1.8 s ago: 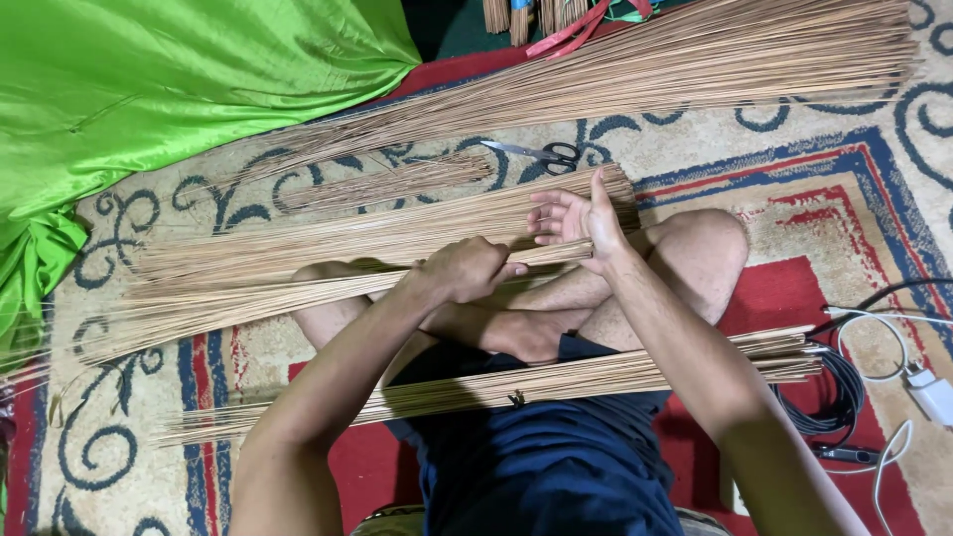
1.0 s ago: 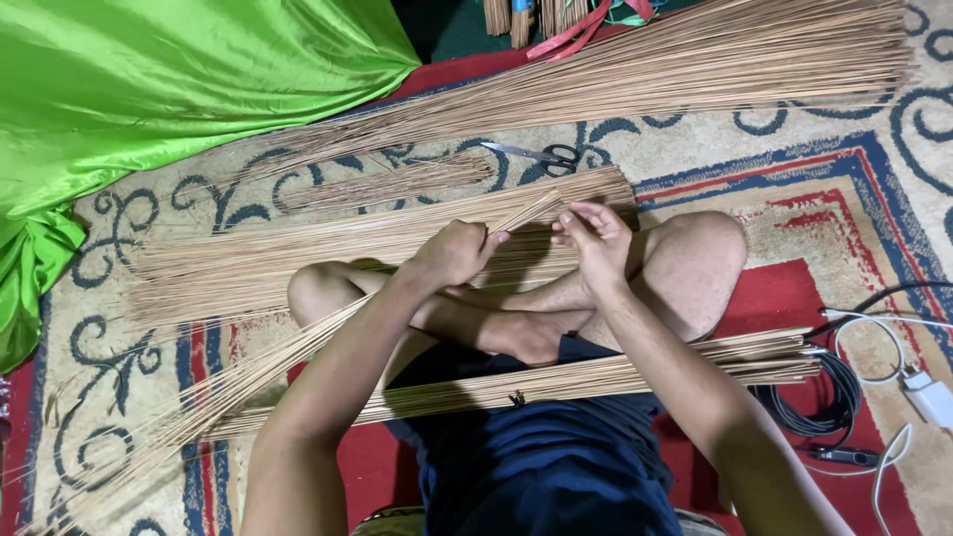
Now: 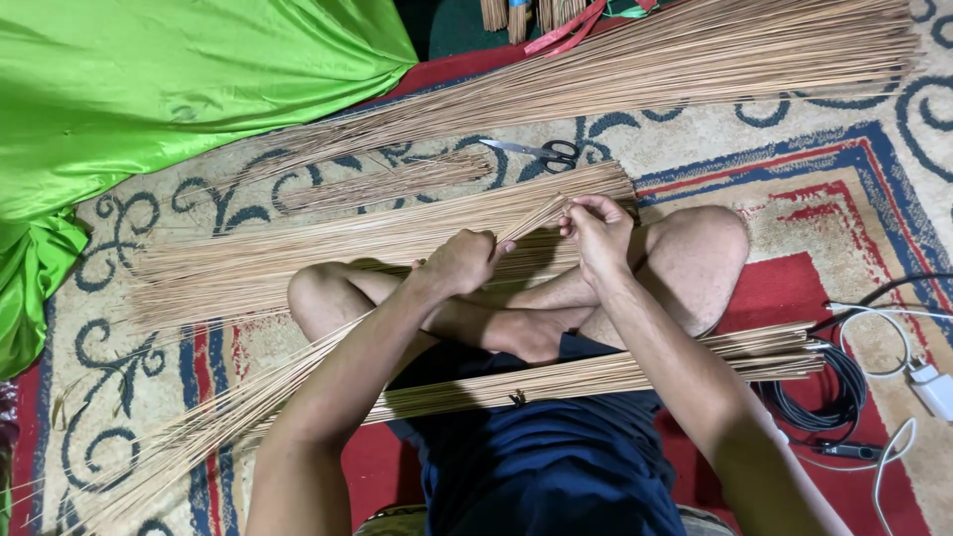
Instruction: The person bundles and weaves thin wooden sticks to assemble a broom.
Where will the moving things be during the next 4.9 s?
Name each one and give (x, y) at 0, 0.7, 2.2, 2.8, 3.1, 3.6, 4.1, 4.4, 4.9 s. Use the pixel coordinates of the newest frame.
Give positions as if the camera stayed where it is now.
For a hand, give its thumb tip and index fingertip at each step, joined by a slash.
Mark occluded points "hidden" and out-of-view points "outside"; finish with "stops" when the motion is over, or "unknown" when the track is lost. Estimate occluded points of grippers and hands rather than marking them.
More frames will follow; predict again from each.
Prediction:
bundle of thin wooden sticks: (325, 344) (330, 333) (317, 243) (320, 279) (311, 265) (321, 279) (326, 301) (326, 289) (325, 301)
left hand: (513, 245)/(492, 262) (532, 278)/(503, 296) (508, 247)/(510, 240) (505, 266)/(501, 263) (499, 254)/(505, 245) (504, 263)/(493, 269) (527, 267)/(509, 263) (505, 262)/(503, 248) (512, 273)/(508, 261)
right hand: (566, 208)/(573, 201) (622, 170)/(551, 188) (544, 266)/(574, 276) (539, 260)/(549, 253) (540, 262)/(551, 261) (543, 269)/(557, 263) (552, 253)/(558, 246) (538, 261)/(547, 241) (607, 161)/(536, 192)

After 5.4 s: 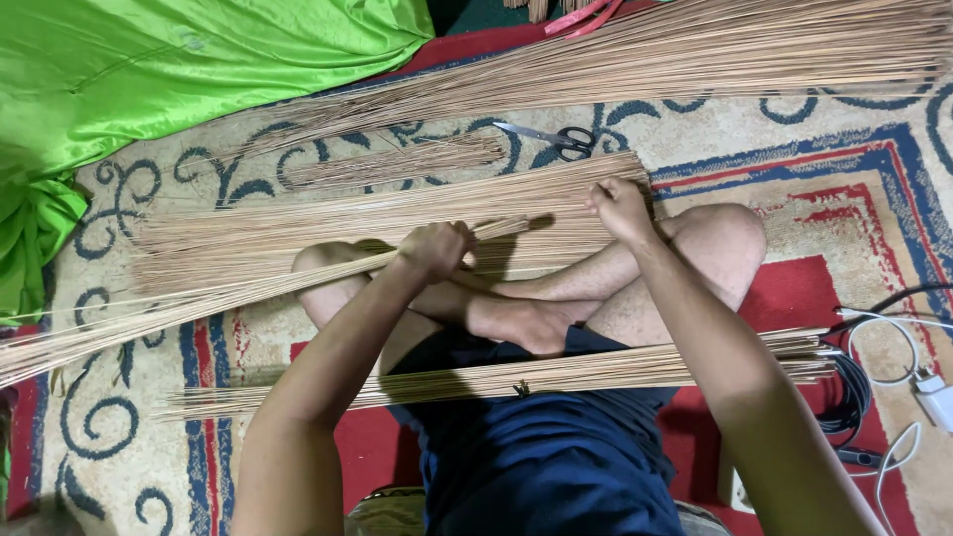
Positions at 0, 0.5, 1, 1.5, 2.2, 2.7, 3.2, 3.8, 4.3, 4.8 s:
bundle of thin wooden sticks: (276, 284) (272, 312) (273, 314) (272, 314) (290, 291) (312, 314) (315, 349) (350, 356) (359, 354) (330, 348)
single thin wooden stick: hidden hidden hidden hidden (379, 214) (350, 304) (333, 326) hidden hidden hidden
left hand: (464, 246)/(456, 242) (450, 258)/(438, 257) (450, 260)/(441, 258) (446, 256)/(440, 255) (482, 206)/(462, 200) (523, 225)/(504, 227) (523, 248)/(505, 259) (526, 236)/(514, 262) (530, 232)/(518, 256) (542, 246)/(511, 259)
right hand: (590, 186)/(588, 191) (582, 208)/(581, 200) (583, 213)/(583, 206) (585, 216)/(584, 205) (594, 212)/(587, 208) (573, 235)/(564, 235) (589, 233)/(580, 227) (577, 198)/(586, 186) (576, 195)/(589, 179) (572, 202)/(583, 192)

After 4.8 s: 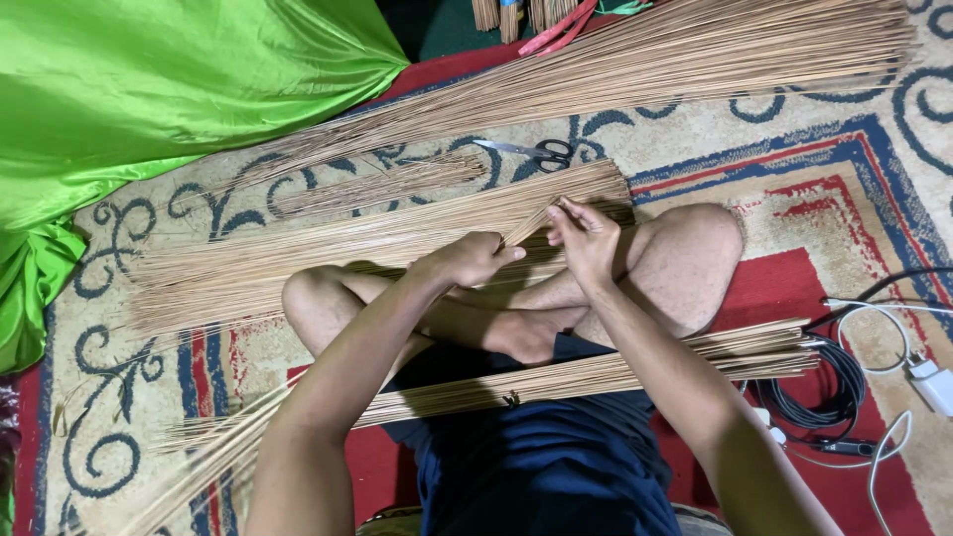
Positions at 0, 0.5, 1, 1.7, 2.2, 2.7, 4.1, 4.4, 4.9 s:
bundle of thin wooden sticks: (320, 368) (327, 330) (322, 304) (316, 288) (313, 256) (319, 293) (319, 279) (319, 279) (265, 329)
left hand: (521, 255)/(494, 270) (540, 283)/(509, 292) (527, 283)/(502, 286) (523, 277)/(502, 261) (499, 262)/(500, 253) (527, 259)/(502, 273) (521, 261)/(499, 256) (518, 266)/(497, 260) (443, 269)/(426, 269)
right hand: (550, 210)/(560, 200) (613, 174)/(549, 186) (602, 179)/(528, 196) (542, 269)/(551, 264) (543, 281)/(557, 269) (545, 246)/(558, 240) (607, 162)/(537, 194) (599, 169)/(524, 209) (571, 218)/(569, 219)

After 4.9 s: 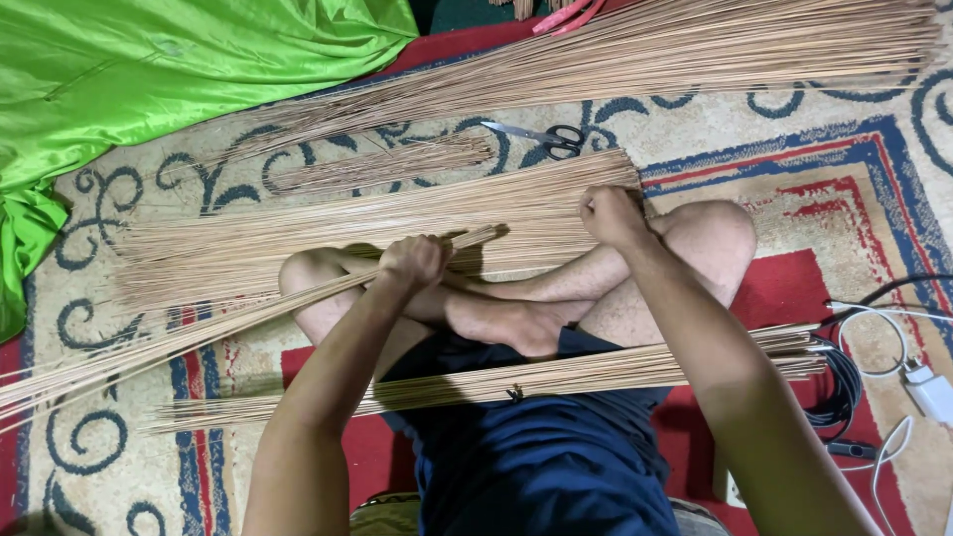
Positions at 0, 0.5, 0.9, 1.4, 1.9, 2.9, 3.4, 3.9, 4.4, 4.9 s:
bundle of thin wooden sticks: (261, 313) (262, 321) (262, 321) (263, 321) (307, 286) (306, 343) (355, 374) (394, 380) (317, 353) (333, 322)
single thin wooden stick: hidden hidden hidden hidden (352, 242) (337, 322) hidden hidden hidden hidden
left hand: (447, 256)/(429, 255) (452, 257)/(431, 263) (452, 258)/(431, 262) (450, 260)/(431, 259) (497, 200)/(473, 196) (503, 239)/(486, 250) (519, 223)/(509, 254) (526, 226)/(515, 259) (527, 244)/(503, 262) (560, 270)/(528, 279)
right hand: (579, 209)/(577, 209) (580, 214)/(579, 208) (582, 213)/(579, 209) (578, 215)/(577, 210) (572, 216)/(565, 212) (594, 212)/(591, 196) (569, 194)/(587, 172) (554, 199)/(571, 179) (592, 183)/(590, 183) (641, 158)/(563, 172)

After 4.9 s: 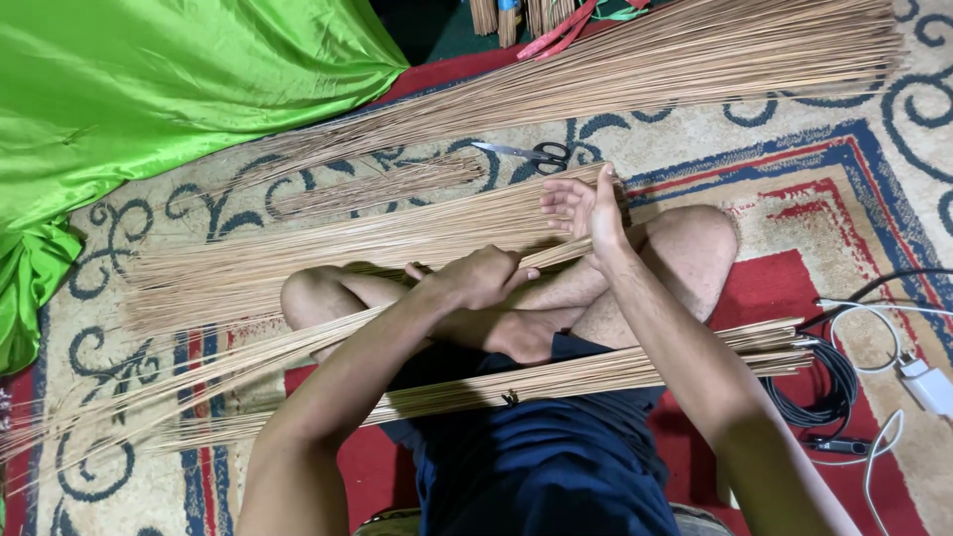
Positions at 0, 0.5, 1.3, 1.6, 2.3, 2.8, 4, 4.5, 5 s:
bundle of thin wooden sticks: (328, 333) (319, 296) (317, 281) (316, 245) (319, 294) (312, 267) (318, 288) (316, 260) (319, 293)
left hand: (542, 274)/(514, 285) (517, 272)/(496, 268) (526, 264)/(498, 261) (504, 257)/(491, 247) (513, 270)/(494, 281) (504, 261)/(491, 254) (514, 271)/(498, 281) (491, 250)/(491, 256) (493, 272)/(491, 271)
right hand: (615, 167)/(544, 184) (536, 224)/(530, 219) (552, 246)/(558, 239) (535, 269)/(548, 264) (547, 247)/(547, 241) (533, 258)/(545, 261) (549, 239)/(546, 234) (524, 266)/(537, 266) (515, 273)/(527, 243)

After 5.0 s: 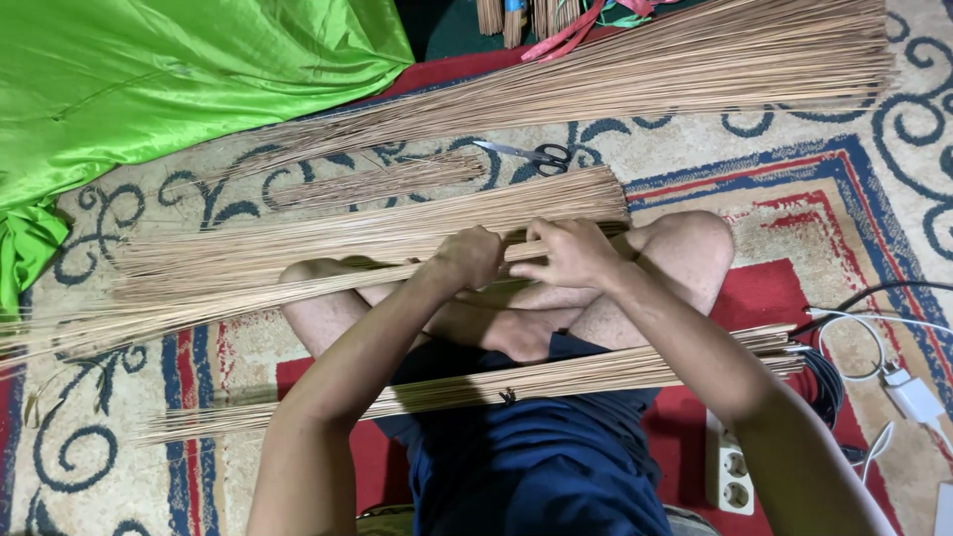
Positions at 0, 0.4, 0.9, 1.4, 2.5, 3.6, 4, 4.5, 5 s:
bundle of thin wooden sticks: (320, 286) (319, 287) (319, 277) (317, 289) (322, 265) (316, 293) (315, 269) (314, 266) (317, 285)
left hand: (494, 272)/(492, 271) (496, 271)/(496, 273) (492, 277)/(495, 277) (484, 272)/(488, 274) (498, 262)/(493, 263) (493, 272)/(493, 269) (487, 259)/(491, 265) (482, 259)/(484, 263) (515, 265)/(500, 252)
right hand: (518, 274)/(530, 244) (612, 177)/(542, 202) (616, 177)/(536, 203) (613, 185)/(536, 208) (536, 271)/(550, 267) (579, 176)/(522, 206) (589, 177)/(519, 207) (529, 272)/(536, 274) (543, 246)/(546, 240)

